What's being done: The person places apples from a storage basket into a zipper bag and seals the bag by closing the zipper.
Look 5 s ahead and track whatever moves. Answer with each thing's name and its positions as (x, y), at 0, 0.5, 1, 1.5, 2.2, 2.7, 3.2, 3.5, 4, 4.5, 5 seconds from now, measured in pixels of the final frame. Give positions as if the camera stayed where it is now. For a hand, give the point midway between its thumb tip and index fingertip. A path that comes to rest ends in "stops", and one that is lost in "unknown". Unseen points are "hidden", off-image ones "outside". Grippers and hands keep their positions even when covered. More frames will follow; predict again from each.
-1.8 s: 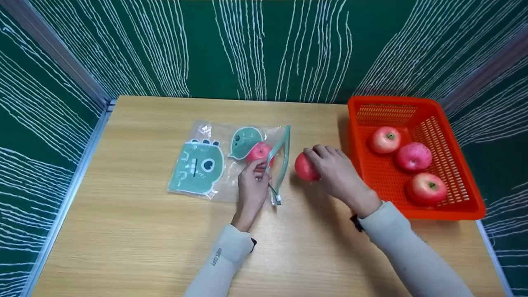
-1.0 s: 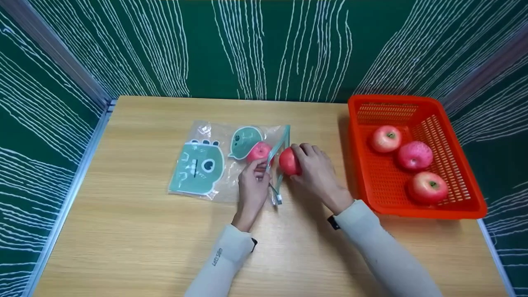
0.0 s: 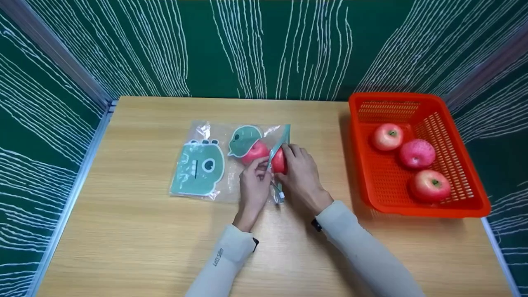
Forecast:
red-yellow apple: (278, 161) (272, 158) (266, 156) (262, 154) stops
pink apple: (257, 153) (250, 152) (245, 152) (241, 151) stops
right hand: (289, 158) (284, 157) (281, 155) (279, 153) (275, 156) (284, 156) (299, 160) (312, 158) (340, 150) (370, 142) (390, 141)

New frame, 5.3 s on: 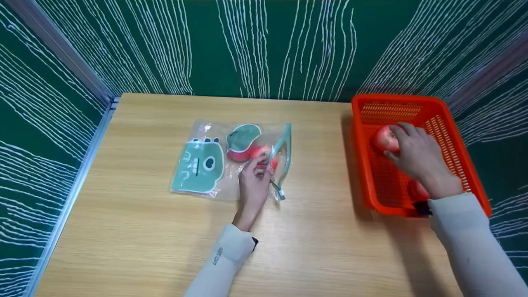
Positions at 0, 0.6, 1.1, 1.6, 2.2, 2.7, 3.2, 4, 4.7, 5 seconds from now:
red-yellow apple: (386, 139) (386, 139) (385, 138) (384, 138) (383, 138) (384, 139) (382, 141) (381, 136) (375, 130) (366, 128)
right hand: (398, 142) (401, 139) (399, 137) (396, 141) (395, 139) (396, 139) (396, 140) (395, 137) (388, 132) (381, 130)

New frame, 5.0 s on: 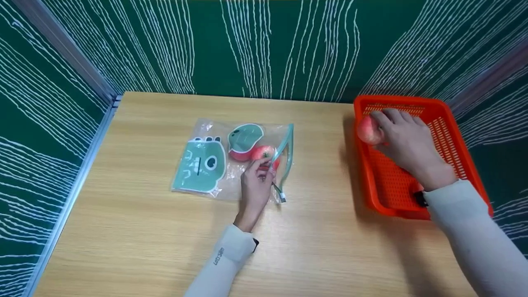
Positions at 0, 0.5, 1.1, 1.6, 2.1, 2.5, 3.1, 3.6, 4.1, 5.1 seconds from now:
red-yellow apple: (265, 156) (265, 156) (265, 156) (265, 156) (265, 156) (265, 156) (265, 156) (257, 157) (250, 159) (239, 162)
red-yellow apple: (370, 130) (350, 136) (331, 147) (319, 154) (308, 158) (295, 161) (287, 163) (282, 165) (277, 163) (266, 159)
pink apple: (242, 151) (242, 151) (242, 151) (242, 151) (242, 151) (242, 151) (242, 151) (236, 146) (232, 142) (227, 138)
right hand: (383, 132) (363, 137) (343, 149) (331, 155) (319, 161) (308, 162) (301, 161) (295, 160) (289, 160) (281, 160)

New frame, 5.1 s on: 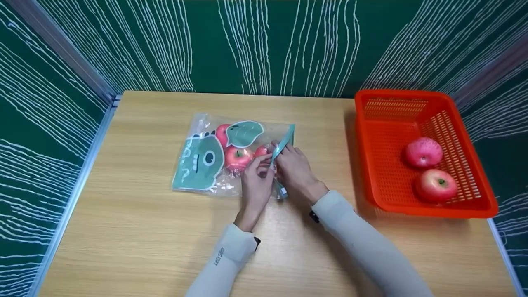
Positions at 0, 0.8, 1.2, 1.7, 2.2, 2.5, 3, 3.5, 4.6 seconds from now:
right hand: (281, 157) (284, 155) (299, 159) (317, 158) (344, 152) (362, 150) (393, 149) (416, 150) (438, 148)

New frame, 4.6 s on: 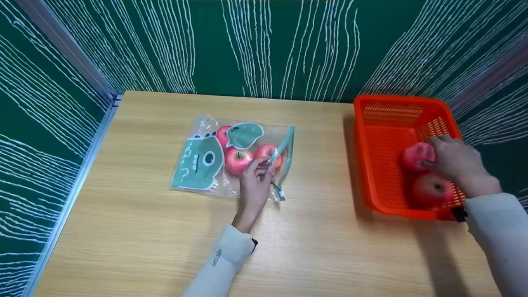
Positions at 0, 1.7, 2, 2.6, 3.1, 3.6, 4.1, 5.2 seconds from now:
pink apple: (419, 157) hidden (412, 155) (411, 152) (410, 150) (409, 145) (403, 142) (394, 134)

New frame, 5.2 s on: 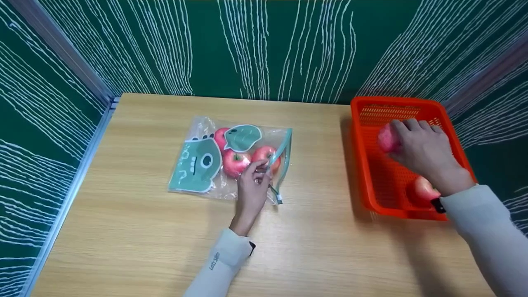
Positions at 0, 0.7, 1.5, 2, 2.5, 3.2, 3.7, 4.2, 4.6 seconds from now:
pink apple: (389, 139) (373, 137) (348, 146) (334, 151) (324, 156) (305, 165) (295, 165) (289, 165) (285, 166)
right hand: (401, 140) (385, 139) (359, 148) (345, 154) (336, 159) (315, 167) (306, 166) (301, 165) (296, 164)

